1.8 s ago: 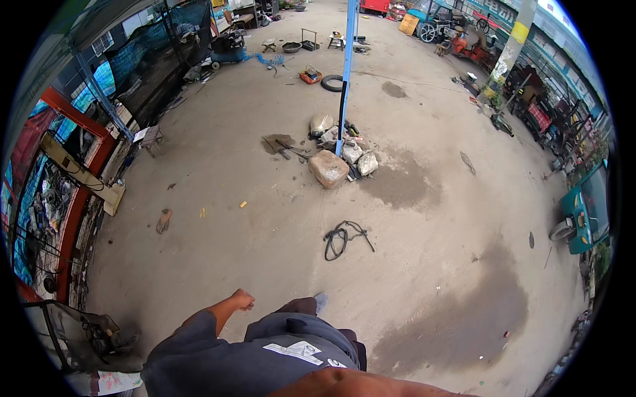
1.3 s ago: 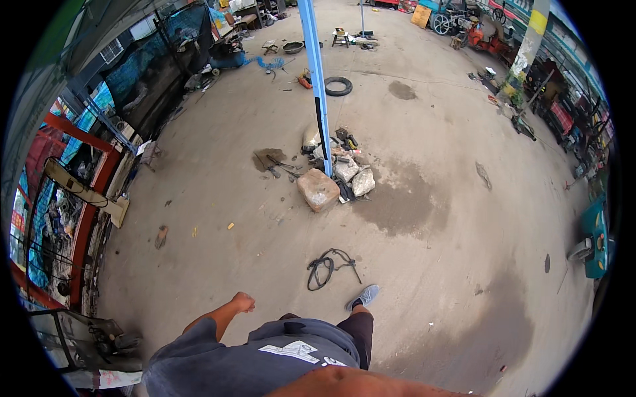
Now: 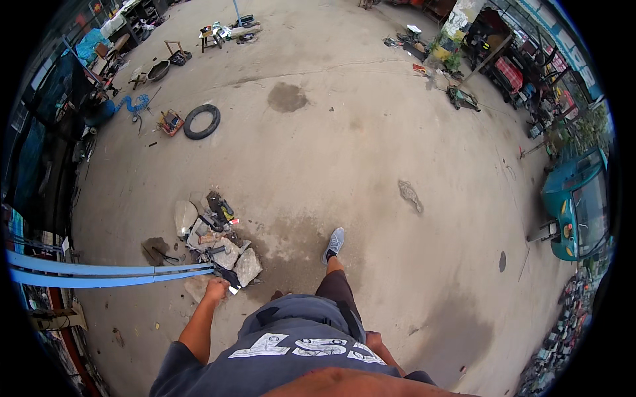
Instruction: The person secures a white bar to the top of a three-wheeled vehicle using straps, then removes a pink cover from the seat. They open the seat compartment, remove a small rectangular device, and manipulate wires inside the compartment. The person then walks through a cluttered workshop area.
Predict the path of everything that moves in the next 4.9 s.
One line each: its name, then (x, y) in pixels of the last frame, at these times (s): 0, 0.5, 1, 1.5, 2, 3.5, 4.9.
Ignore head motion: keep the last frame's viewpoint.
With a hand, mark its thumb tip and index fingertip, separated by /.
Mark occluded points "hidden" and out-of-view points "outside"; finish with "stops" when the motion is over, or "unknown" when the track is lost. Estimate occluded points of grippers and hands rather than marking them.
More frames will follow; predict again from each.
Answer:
left hand: (227, 284)/(228, 287) (259, 268)/(265, 269) (237, 161)/(240, 161) (249, 118)/(250, 119) (262, 67)/(264, 68) (253, 14)/(253, 15) outside
right hand: (363, 332)/(361, 332) (403, 218)/(399, 220) (370, 168)/(369, 169) (362, 104)/(362, 104) (346, 48)/(345, 48) (310, 4)/(309, 3) outside

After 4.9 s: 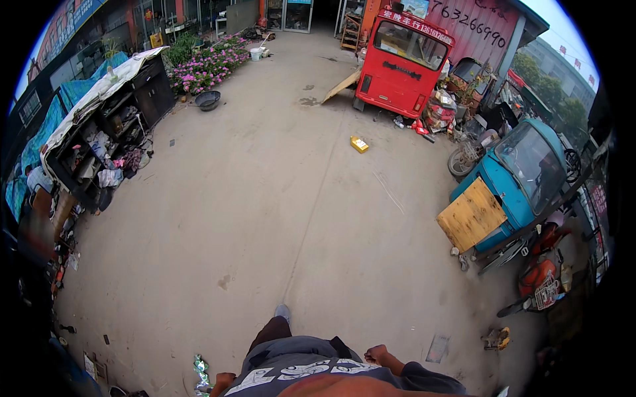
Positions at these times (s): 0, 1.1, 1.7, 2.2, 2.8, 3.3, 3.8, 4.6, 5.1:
left hand: (232, 371)/(234, 372) (231, 214)/(233, 216) (220, 128)/(221, 130) (248, 109)/(248, 110) (248, 83)/(249, 84) (258, 70)/(258, 71) (271, 61)/(271, 62) (276, 47)/(276, 47) (286, 41)/(287, 41)
right hand: (364, 350)/(365, 351) (338, 182)/(339, 181) (317, 162)/(317, 167) (320, 103)/(320, 102) (311, 91)/(311, 89) (314, 77)/(314, 75) (318, 58)/(318, 58) (317, 52)/(317, 51) (322, 43)/(322, 43)

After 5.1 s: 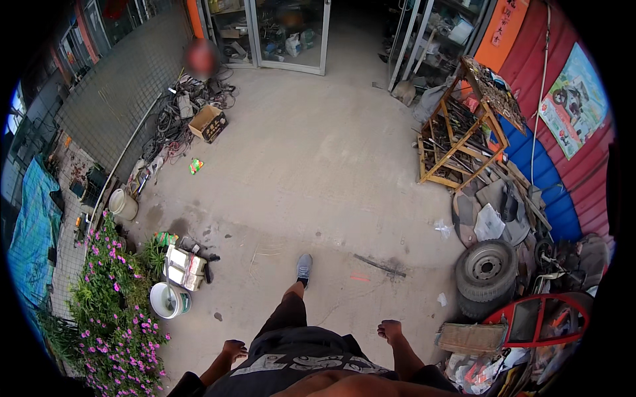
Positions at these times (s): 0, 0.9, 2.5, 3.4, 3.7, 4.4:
left hand: (241, 342)/(245, 346) (261, 209)/(265, 213) (334, 53)/(334, 51) (327, 41)/(326, 42) (335, 37)/(335, 37) (334, 18)/(335, 19)
right hand: (379, 325)/(380, 327) (390, 206)/(394, 204) (394, 63)/(396, 61) (381, 45)/(382, 43) (383, 37)/(383, 36) (379, 30)/(379, 29)

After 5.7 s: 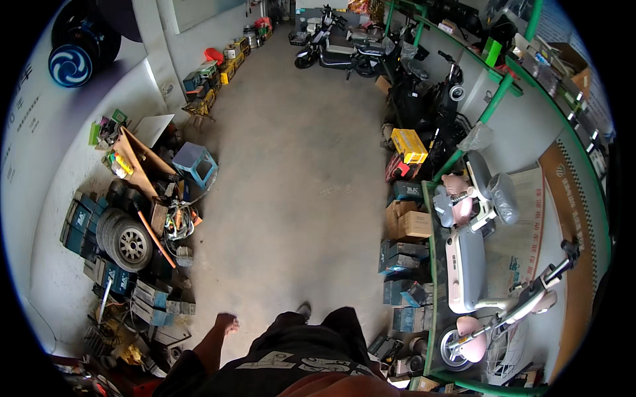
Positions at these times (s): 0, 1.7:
left hand: (234, 317)/(237, 320) (295, 133)/(294, 135)
right hand: (364, 360)/(363, 359) (388, 209)/(389, 211)

